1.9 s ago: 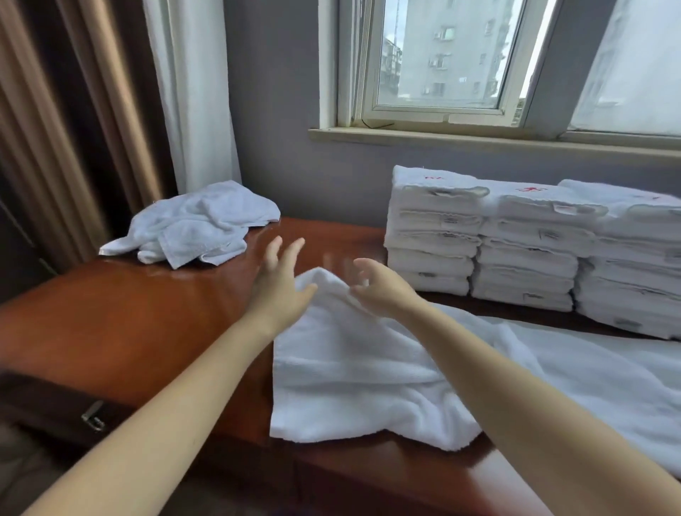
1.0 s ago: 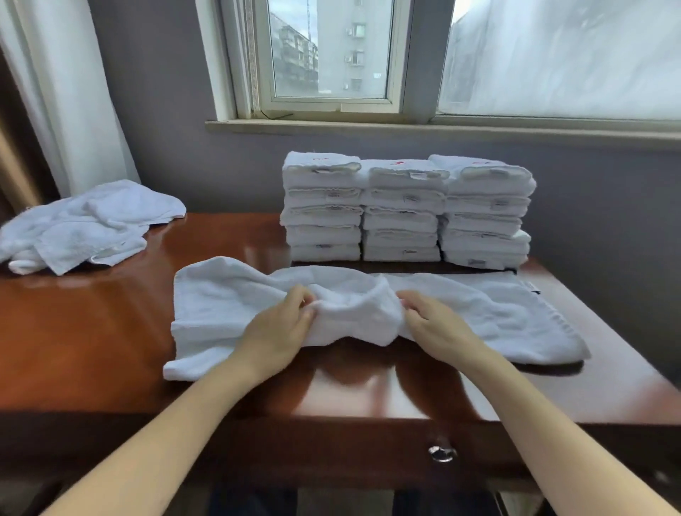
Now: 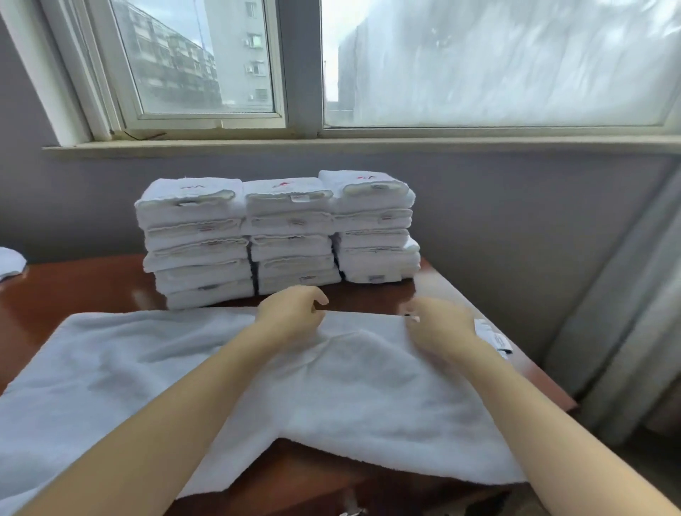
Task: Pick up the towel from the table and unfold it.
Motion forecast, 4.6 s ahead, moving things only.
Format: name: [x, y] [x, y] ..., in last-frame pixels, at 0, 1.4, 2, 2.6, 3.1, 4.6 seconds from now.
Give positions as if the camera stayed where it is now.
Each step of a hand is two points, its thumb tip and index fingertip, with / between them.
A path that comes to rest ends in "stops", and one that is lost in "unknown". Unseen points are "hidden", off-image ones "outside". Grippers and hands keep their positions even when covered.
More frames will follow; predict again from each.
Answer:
white towel with red flower logo: [298, 383] [276, 367] [261, 334] [254, 376] [257, 363] [274, 357]
left hand: [319, 307]/[325, 296] [263, 354]/[253, 353] [233, 287]/[226, 295] [271, 350]/[286, 334] [335, 347]/[337, 320] outside/[7, 398]
right hand: [415, 318]/[409, 319] [375, 298]/[363, 297] [450, 260]/[438, 269] [409, 332]/[397, 314] [395, 332]/[389, 309] [72, 415]/[83, 383]

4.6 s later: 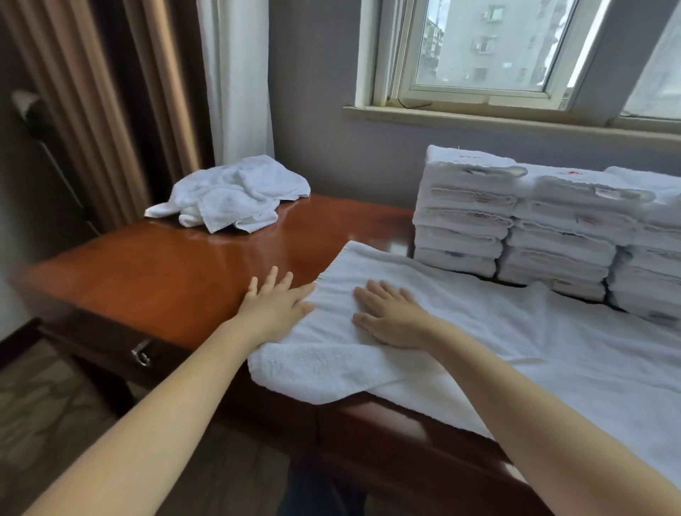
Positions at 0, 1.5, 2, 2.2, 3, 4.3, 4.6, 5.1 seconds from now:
white towel with red flower logo: [500, 346] [508, 351] [496, 368] [480, 361] [478, 364] [465, 359] [473, 353] [502, 387]
left hand: [310, 300]/[314, 280] [308, 303]/[318, 264] [424, 325]/[412, 322] [415, 321]/[394, 322] [391, 282]/[373, 265] [407, 267]/[415, 258] [393, 253]/[380, 256] [309, 274]/[318, 269]
right hand: [354, 312]/[355, 292] [382, 299]/[367, 296] [498, 333]/[481, 328] [500, 348]/[492, 347] [496, 304]/[494, 299] [461, 277]/[453, 266] [483, 269]/[486, 273] [471, 313]/[471, 315]

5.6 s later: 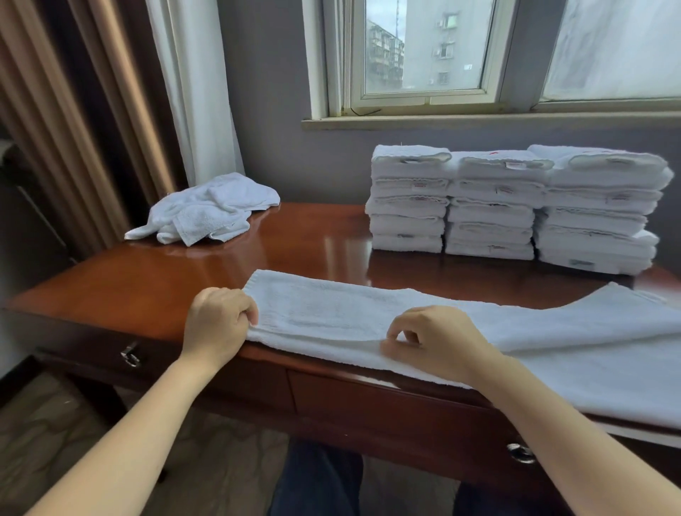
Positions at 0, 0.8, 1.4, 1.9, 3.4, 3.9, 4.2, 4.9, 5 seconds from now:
white towel with red flower logo: [452, 338] [410, 327] [393, 318] [416, 320] [427, 309] [449, 311] [459, 315] [442, 310] [443, 309]
left hand: [232, 315]/[248, 323] [375, 307]/[373, 284] [450, 287]/[447, 294] [529, 297]/[532, 296] [536, 311]/[530, 286] [426, 297]/[418, 273] [329, 281]/[320, 264] [278, 262]/[264, 268] [279, 259]/[265, 261]
right hand: [381, 340]/[388, 341] [408, 323]/[408, 321] [488, 281]/[478, 293] [599, 295]/[589, 293] [562, 306]/[557, 287] [506, 296]/[502, 272] [384, 284]/[379, 266] [361, 291]/[363, 271] [361, 291]/[363, 271]

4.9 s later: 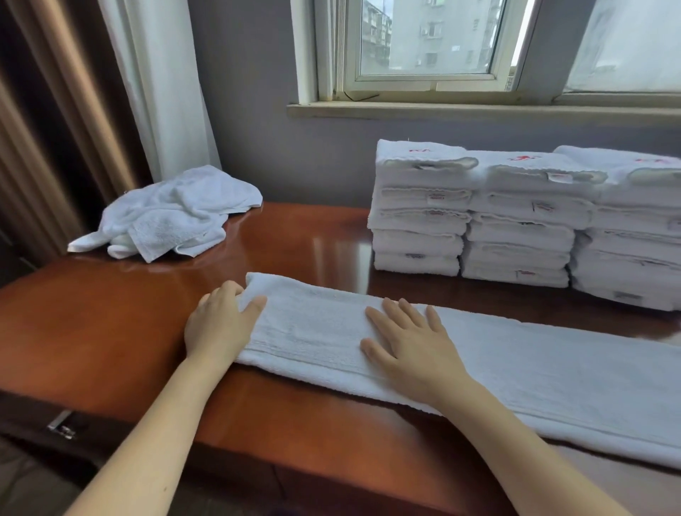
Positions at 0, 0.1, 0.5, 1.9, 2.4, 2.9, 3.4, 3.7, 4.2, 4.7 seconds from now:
white towel with red flower logo: [468, 362] [471, 362] [517, 374] [593, 388] [507, 371] [488, 371] [462, 362] [489, 363] [470, 361] [379, 344]
left hand: [260, 293]/[242, 300] [262, 289]/[243, 292] [363, 272]/[354, 246] [455, 334]/[453, 301] [383, 325]/[385, 293] [485, 332]/[484, 298] [654, 388]/[673, 373] [675, 355]/[665, 338] [498, 288]/[508, 289] [335, 278]/[343, 281]
right hand: [367, 337]/[367, 305] [366, 337]/[367, 305] [389, 304]/[381, 285] [493, 343]/[502, 311] [421, 334]/[439, 302] [557, 335]/[554, 302] outside outside [552, 315]/[576, 250] [400, 305]/[409, 266]

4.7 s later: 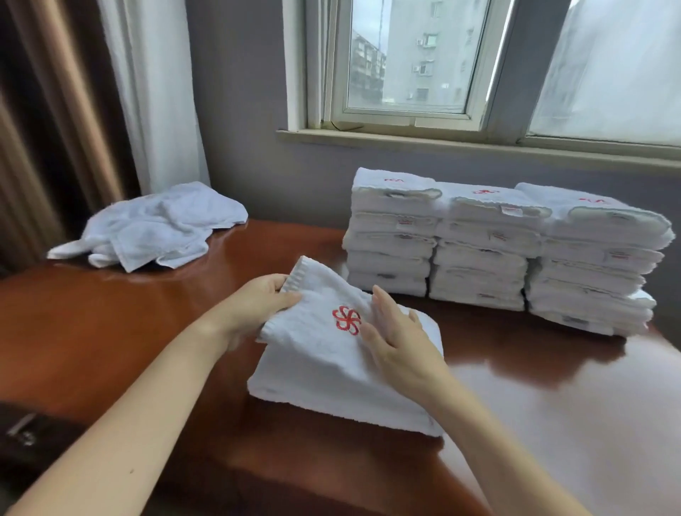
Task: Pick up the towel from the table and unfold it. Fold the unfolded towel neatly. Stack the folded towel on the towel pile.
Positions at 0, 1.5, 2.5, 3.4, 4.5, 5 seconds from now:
white towel with red flower logo: [343, 356] [349, 354] [402, 373] [393, 295] [393, 172] [392, 194]
left hand: [305, 293]/[313, 296] [342, 332]/[320, 311] [359, 401]/[369, 348] [331, 341]/[369, 261] [365, 151]/[371, 119] [360, 169]/[379, 165]
right hand: [363, 320]/[374, 284] [398, 348]/[398, 325] [481, 419]/[465, 352] [472, 365]/[465, 265] [442, 163]/[435, 124] [440, 174]/[441, 169]

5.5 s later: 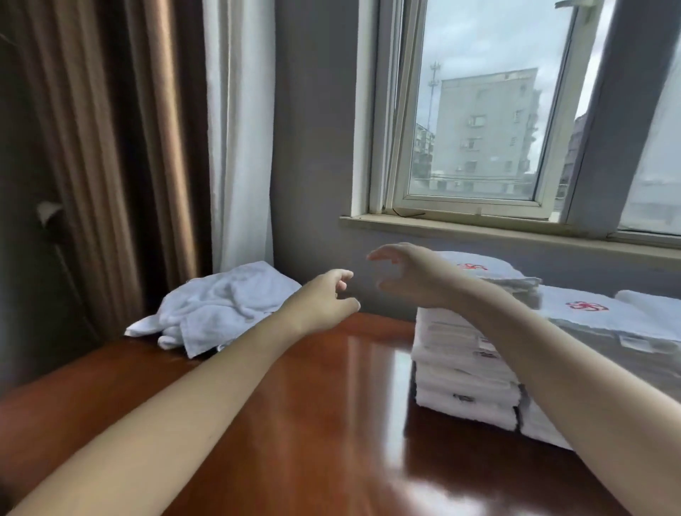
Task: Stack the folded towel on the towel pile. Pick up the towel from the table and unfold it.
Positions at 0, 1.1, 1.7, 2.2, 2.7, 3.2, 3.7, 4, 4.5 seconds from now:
white towel with red flower logo: [218, 306] [228, 313] [218, 370] [266, 495] [244, 515] [245, 511] [245, 487] [283, 437] [441, 445]
left hand: [357, 303]/[351, 275] [224, 328]/[226, 332] [209, 354]/[200, 376] [268, 420]/[277, 400] [308, 403]/[287, 367] [264, 382]/[273, 396] [307, 351]/[322, 354] [313, 283]/[316, 290] [511, 264]/[449, 274]
right hand: [379, 281]/[365, 253] [262, 334]/[245, 319] [263, 400]/[275, 401] [320, 412]/[306, 413] [320, 514]/outside [347, 420]/[338, 419] [342, 376]/[340, 369] [412, 329]/[407, 323] outside

